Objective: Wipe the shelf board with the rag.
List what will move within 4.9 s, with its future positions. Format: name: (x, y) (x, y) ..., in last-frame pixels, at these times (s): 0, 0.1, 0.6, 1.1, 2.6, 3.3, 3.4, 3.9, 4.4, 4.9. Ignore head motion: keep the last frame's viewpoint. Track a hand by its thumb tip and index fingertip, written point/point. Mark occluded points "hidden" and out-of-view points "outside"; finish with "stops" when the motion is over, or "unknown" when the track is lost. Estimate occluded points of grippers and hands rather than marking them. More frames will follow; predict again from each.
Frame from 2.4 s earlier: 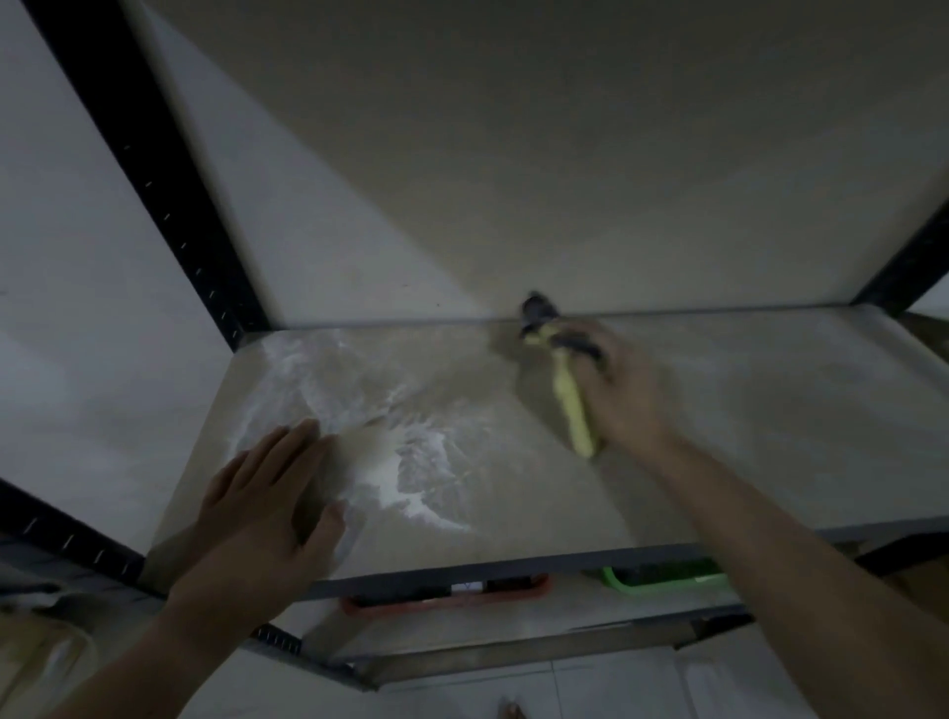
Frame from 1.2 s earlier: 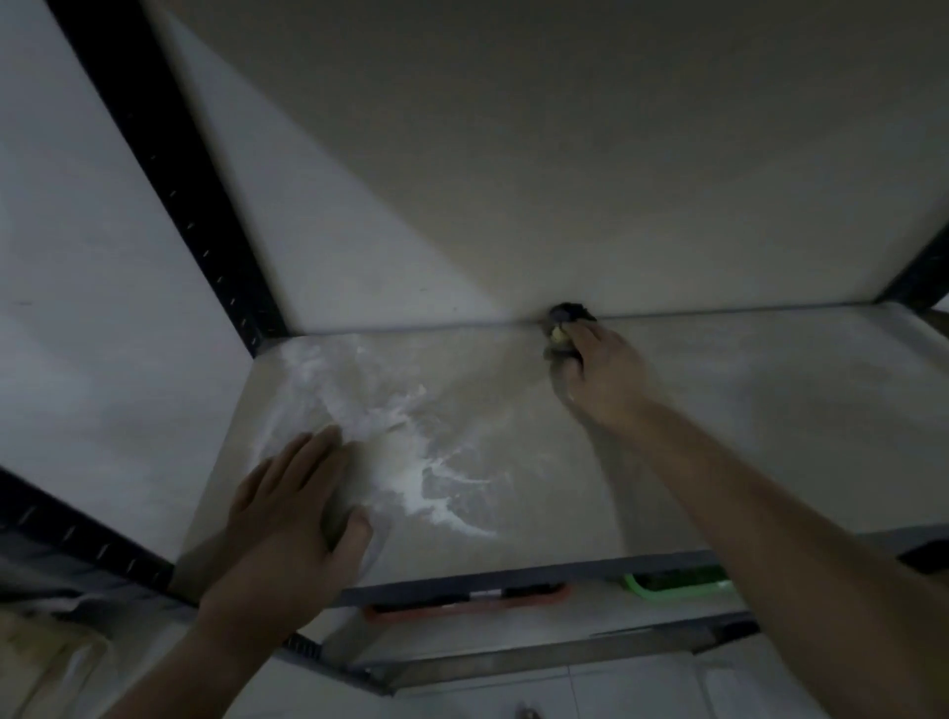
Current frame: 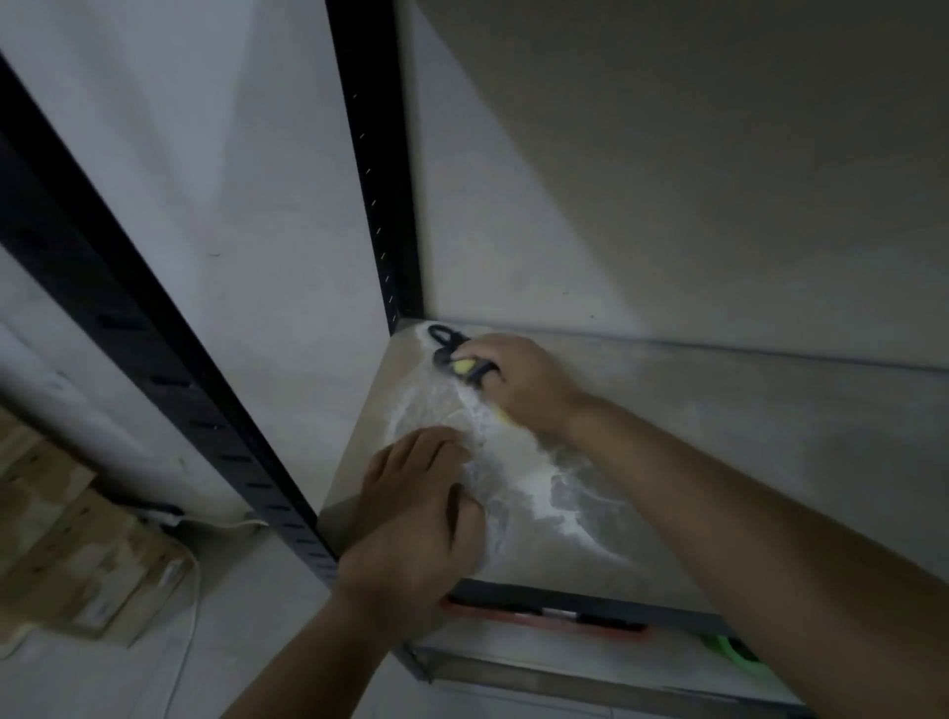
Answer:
yellow and gray rag: (470, 369) (480, 362) (459, 340) (519, 348) (743, 398) (705, 395) (753, 387) (426, 396) (615, 512) (359, 512)
left hand: (458, 491)/(469, 462) (460, 493)/(469, 462) (465, 496)/(472, 458) (469, 496)/(472, 459) (283, 374)/(277, 396) unknown
right hand: (492, 381)/(462, 363) (497, 358)/(464, 343) (477, 337)/(444, 320) (533, 350)/(506, 332) (744, 396)/(747, 385) (719, 367)/(707, 353) (769, 362)/(768, 351) (437, 404)/(414, 383) (619, 519)/(593, 441) (342, 449)/(362, 401)

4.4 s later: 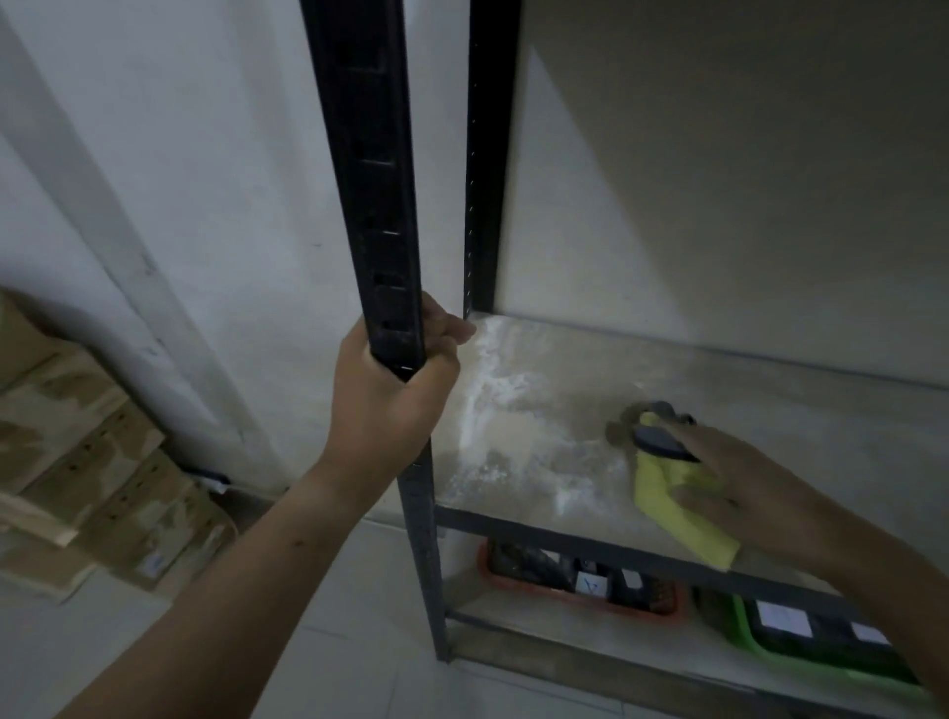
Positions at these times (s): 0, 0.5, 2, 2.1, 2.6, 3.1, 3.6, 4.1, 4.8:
yellow and gray rag: (670, 482) (445, 469) (456, 429) (479, 404) (475, 377) (510, 462) (452, 457) (692, 416) (597, 403)
left hand: (440, 336)/(443, 319) (441, 338)/(447, 314) (440, 343)/(442, 308) (438, 346)/(443, 311) (439, 337)/(441, 297) (440, 341)/(445, 304) (441, 336)/(445, 298) (442, 344)/(452, 304) (443, 451)/(420, 450)
right hand: (672, 489)/(654, 421) (437, 413)/(447, 377) (458, 410)/(443, 401) (483, 384)/(463, 376) (421, 423)/(429, 376) (492, 496)/(501, 422) (435, 455)/(433, 404) (693, 410)/(698, 363) (593, 405)/(580, 377)

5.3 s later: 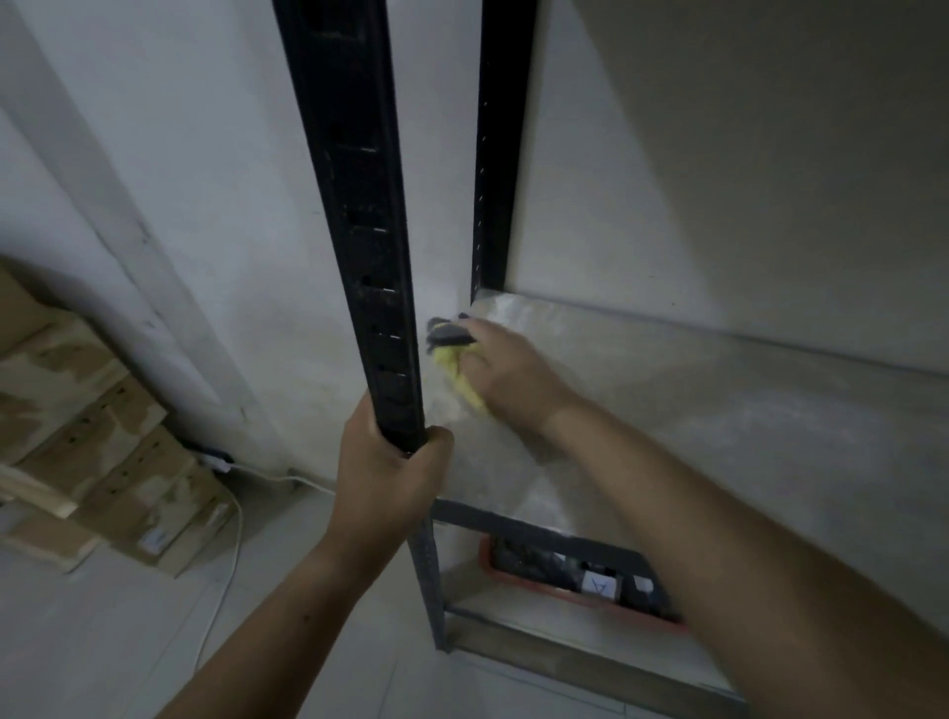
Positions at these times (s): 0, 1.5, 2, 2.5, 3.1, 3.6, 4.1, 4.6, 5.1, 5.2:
yellow and gray rag: (455, 360) (501, 324) (491, 321) (579, 366) (515, 488) (516, 493) (655, 382) (545, 294) (462, 328) (422, 356)
left hand: (436, 440)/(412, 439) (437, 439)/(415, 437) (433, 437)/(407, 434) (435, 444)/(413, 444) (409, 391)/(432, 424) (405, 385)/(425, 428) (403, 386)/(431, 422) stops
right hand: (467, 361)/(444, 342) (488, 325)/(485, 302) (479, 331)/(493, 298) (575, 392)/(563, 351) (514, 498)/(508, 439) (515, 523)/(505, 462) (650, 387)/(678, 366) (551, 284)/(558, 285) (456, 335)/(449, 331) (398, 348)/(389, 352)

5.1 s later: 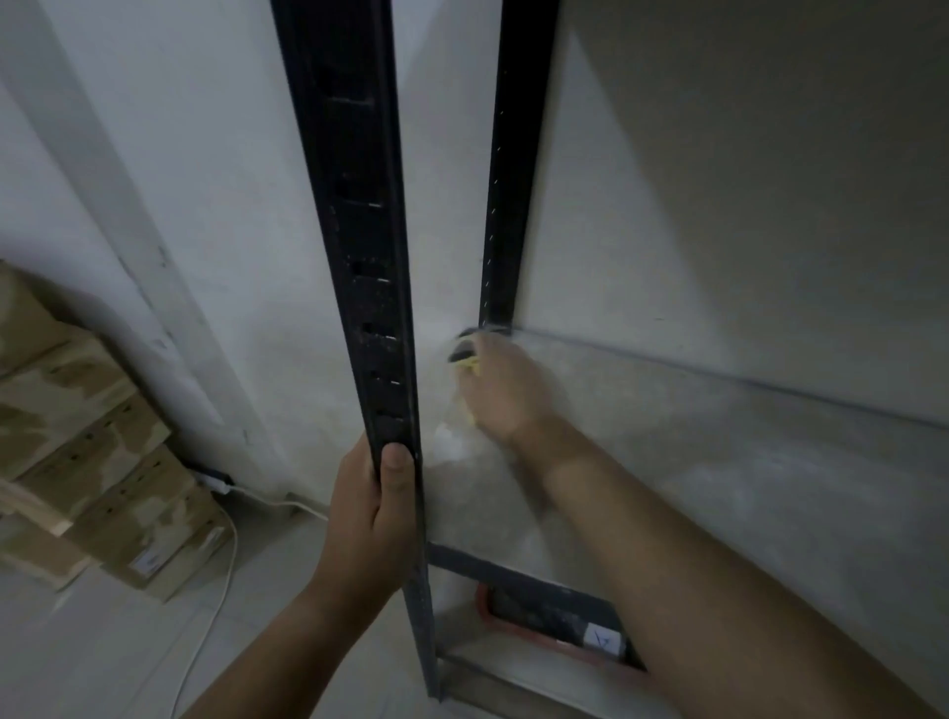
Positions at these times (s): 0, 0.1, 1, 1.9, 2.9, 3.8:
yellow and gray rag: (467, 363) (426, 391) (651, 471) (592, 485) (523, 384) (555, 412)
left hand: (397, 426)/(424, 463) (397, 426)/(426, 461) (402, 433)/(426, 471) (455, 564)/(425, 471) (486, 665)/(476, 540) (460, 624)/(400, 514)
right hand: (461, 370)/(454, 365) (401, 382)/(392, 385) (644, 497)/(635, 442) (610, 495)/(579, 453) (534, 383)/(515, 367) (575, 388)/(551, 373)

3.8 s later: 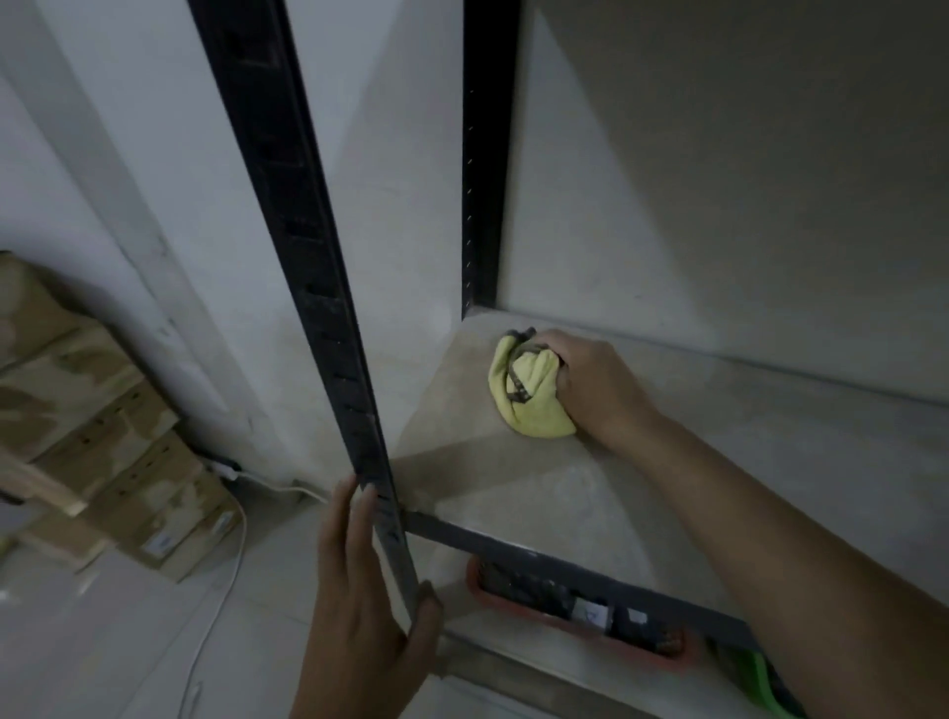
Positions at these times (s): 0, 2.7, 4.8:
yellow and gray rag: (529, 387) (693, 513) (515, 397)
left hand: (429, 582)/(373, 481) (573, 597)/(571, 509) (379, 444)/(357, 396)
right hand: (548, 363)/(526, 349) (681, 525)/(695, 457) (513, 392)/(506, 373)

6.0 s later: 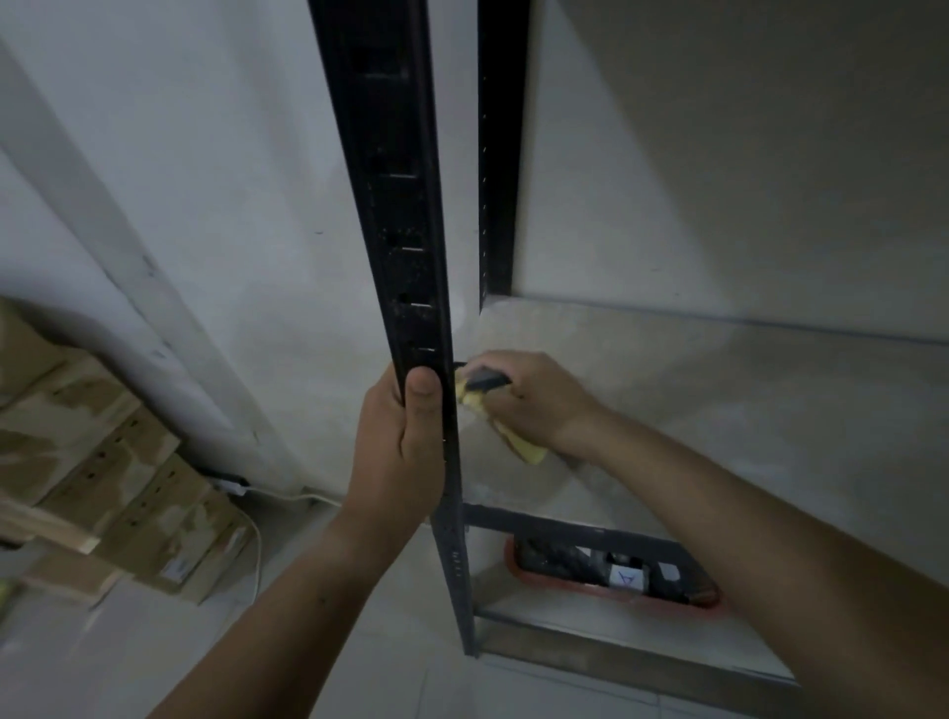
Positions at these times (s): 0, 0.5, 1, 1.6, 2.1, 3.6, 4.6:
yellow and gray rag: (489, 405) (760, 442) (676, 370) (604, 352) (564, 452) (595, 305) (656, 369)
left hand: (422, 366)/(446, 413) (416, 362)/(444, 412) (421, 363)/(445, 413) (423, 366)/(441, 419) (422, 349)/(437, 406) (416, 344)/(435, 392) (409, 346)/(454, 392)
right hand: (486, 398)/(466, 394) (764, 449)/(777, 440) (690, 358)/(686, 331) (613, 347)/(608, 342) (545, 444)/(529, 425) (590, 293)/(588, 286) (657, 379)/(660, 359)

